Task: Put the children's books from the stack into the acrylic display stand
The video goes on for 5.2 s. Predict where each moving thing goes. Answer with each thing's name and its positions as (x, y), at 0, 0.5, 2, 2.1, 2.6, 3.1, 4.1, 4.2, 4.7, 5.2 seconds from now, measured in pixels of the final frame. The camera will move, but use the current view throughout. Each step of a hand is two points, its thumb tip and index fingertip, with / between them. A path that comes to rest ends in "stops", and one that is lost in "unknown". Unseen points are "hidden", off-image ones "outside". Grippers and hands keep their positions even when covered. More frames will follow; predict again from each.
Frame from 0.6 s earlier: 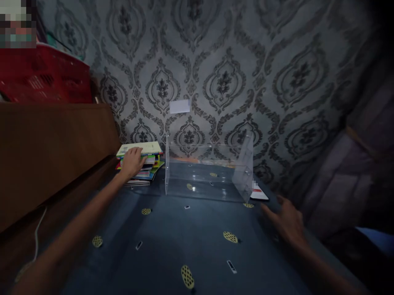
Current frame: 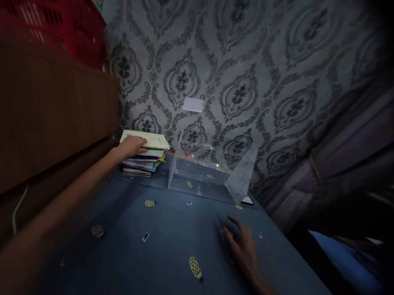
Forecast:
cream and green children's book: (145, 140) (146, 141) (221, 261) (216, 254) (203, 251) (202, 249) (201, 253) (202, 254) (213, 256) (222, 259)
left hand: (147, 149)/(145, 146) (152, 151)/(147, 143) (180, 273)/(195, 268) (173, 261)/(188, 254) (173, 229)/(175, 219) (171, 227)/(172, 221) (183, 221)/(184, 209) (189, 223)/(191, 212) (212, 262)/(218, 251) outside
right hand: (226, 226)/(226, 218) (221, 240)/(219, 232) (203, 248)/(194, 236) (204, 252)/(195, 238) (189, 240)/(177, 226) (181, 216)/(178, 201) (203, 218)/(194, 206) (205, 216)/(194, 205) (203, 219)/(193, 206) (201, 223)/(194, 207)

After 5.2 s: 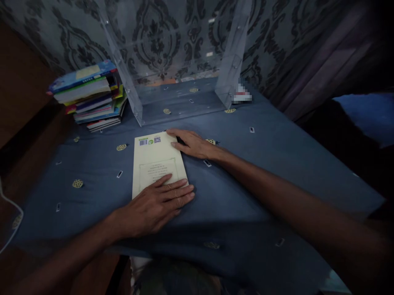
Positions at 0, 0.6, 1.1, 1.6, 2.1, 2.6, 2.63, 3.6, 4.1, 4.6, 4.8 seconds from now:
cream and green children's book: (158, 168) (157, 169) (157, 169) (153, 168) (154, 170) (158, 169) (158, 169) (152, 179) stops
left hand: (177, 210)/(196, 196) (137, 219)/(154, 204) (134, 215)/(148, 199) (122, 186)/(134, 173) (133, 184)/(141, 170) (161, 142)/(165, 137) (164, 141)/(168, 136) (184, 166)/(175, 153) (177, 156)/(174, 159) (177, 155)/(174, 161) (181, 161)/(175, 162)
right hand: (172, 144)/(164, 132) (164, 152)/(152, 145) (141, 154)/(133, 147) (154, 201)/(127, 191) (177, 190)/(160, 186) (171, 177)/(164, 178) (171, 176)/(164, 178) (191, 133)/(182, 128) (193, 131)/(184, 126) (196, 127)/(187, 123) (196, 127)/(187, 123)

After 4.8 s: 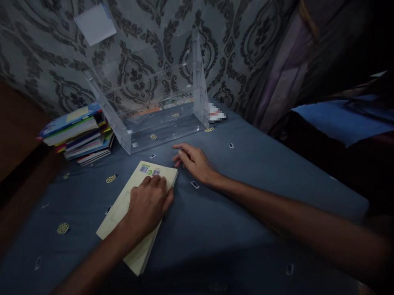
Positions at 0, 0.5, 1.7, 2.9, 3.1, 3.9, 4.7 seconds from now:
cream and green children's book: (140, 211) (139, 212) (140, 212) (139, 212) (140, 212) (145, 195) (138, 195)
left hand: (167, 188)/(163, 189) (167, 186)/(161, 184) (176, 189)/(168, 179) (170, 183)/(166, 182) (169, 188)/(164, 180) (141, 188)/(140, 174) (155, 230)/(159, 214)
right hand: (177, 151)/(169, 149) (170, 163)/(162, 161) (174, 154)/(167, 155) (172, 161)/(164, 161) (171, 164)/(164, 166) (158, 171)/(152, 163) (168, 210)/(156, 202)

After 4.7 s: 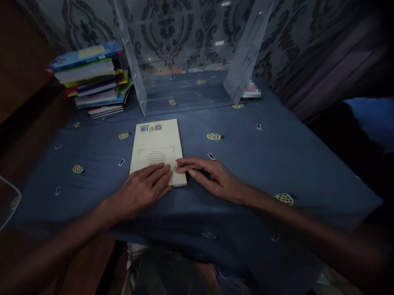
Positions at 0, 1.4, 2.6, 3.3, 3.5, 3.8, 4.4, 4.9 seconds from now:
cream and green children's book: (158, 152) (156, 156) (170, 122) (167, 156) (167, 158) (167, 158) (166, 155) (169, 151)
left hand: (170, 186)/(175, 174) (137, 142)/(134, 131) (137, 120)/(146, 108) (146, 140)/(153, 134) (146, 138)/(153, 131) (146, 138)/(154, 132) (175, 137)/(186, 131) (191, 192)/(203, 179)
right hand: (188, 170)/(175, 162) (181, 184)/(175, 167) (192, 121)/(181, 113) (172, 145)/(156, 137) (171, 138)/(156, 130) (190, 129)/(178, 124) (191, 127)/(180, 118) (186, 132)/(180, 121)

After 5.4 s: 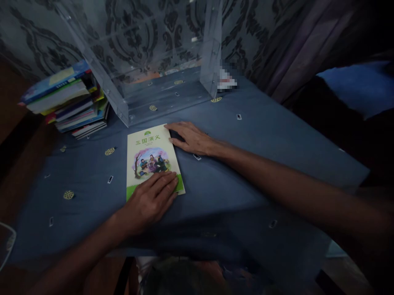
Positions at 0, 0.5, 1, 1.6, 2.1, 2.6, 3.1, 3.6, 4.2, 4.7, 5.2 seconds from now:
cream and green children's book: (152, 161) (153, 162) (151, 164) (138, 165) (137, 165) (137, 164) (141, 166) (143, 165) (142, 166) (138, 164) (137, 155)
left hand: (175, 193)/(186, 182) (176, 194)/(182, 182) (170, 185)/(174, 180) (165, 157)/(156, 151) (160, 151)/(157, 153) (163, 153)/(157, 153) (147, 144)/(143, 143) (148, 142)/(143, 134) (146, 144)/(144, 134) (146, 199)/(147, 164) (145, 187)/(145, 159)
right hand: (170, 140)/(162, 129) (168, 154)/(161, 134) (177, 185)/(166, 156) (161, 214)/(147, 199) (177, 125)/(169, 118) (173, 136)/(164, 134) (164, 137)/(156, 133) (161, 140)/(154, 133) (160, 144)/(152, 137) (158, 149)/(153, 136) (157, 159)/(149, 143)

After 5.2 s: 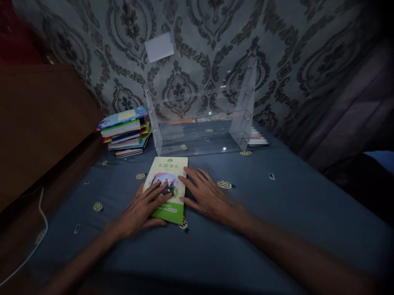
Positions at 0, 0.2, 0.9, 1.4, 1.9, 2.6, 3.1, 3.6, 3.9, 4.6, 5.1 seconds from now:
cream and green children's book: (165, 188) (165, 188) (166, 189) (157, 191) (157, 192) (157, 192) (159, 192) (171, 196) stops
left hand: (165, 222)/(171, 193) (166, 214)/(172, 191) (187, 176)/(178, 171) (180, 183)/(177, 178) (181, 181)/(177, 180) (184, 181)/(179, 178) (156, 168)/(154, 170) (178, 179)/(175, 178) (190, 184)/(177, 179) (191, 181)/(185, 179) (190, 179)/(183, 182)
right hand: (182, 197)/(178, 179) (181, 197)/(177, 182) (179, 219)/(176, 210) (190, 190)/(181, 188) (201, 174)/(194, 164) (194, 177)/(184, 164) (194, 177)/(184, 166) (198, 175)/(186, 165) (201, 174)/(190, 165) (204, 173)/(195, 160) (203, 174)/(192, 160)

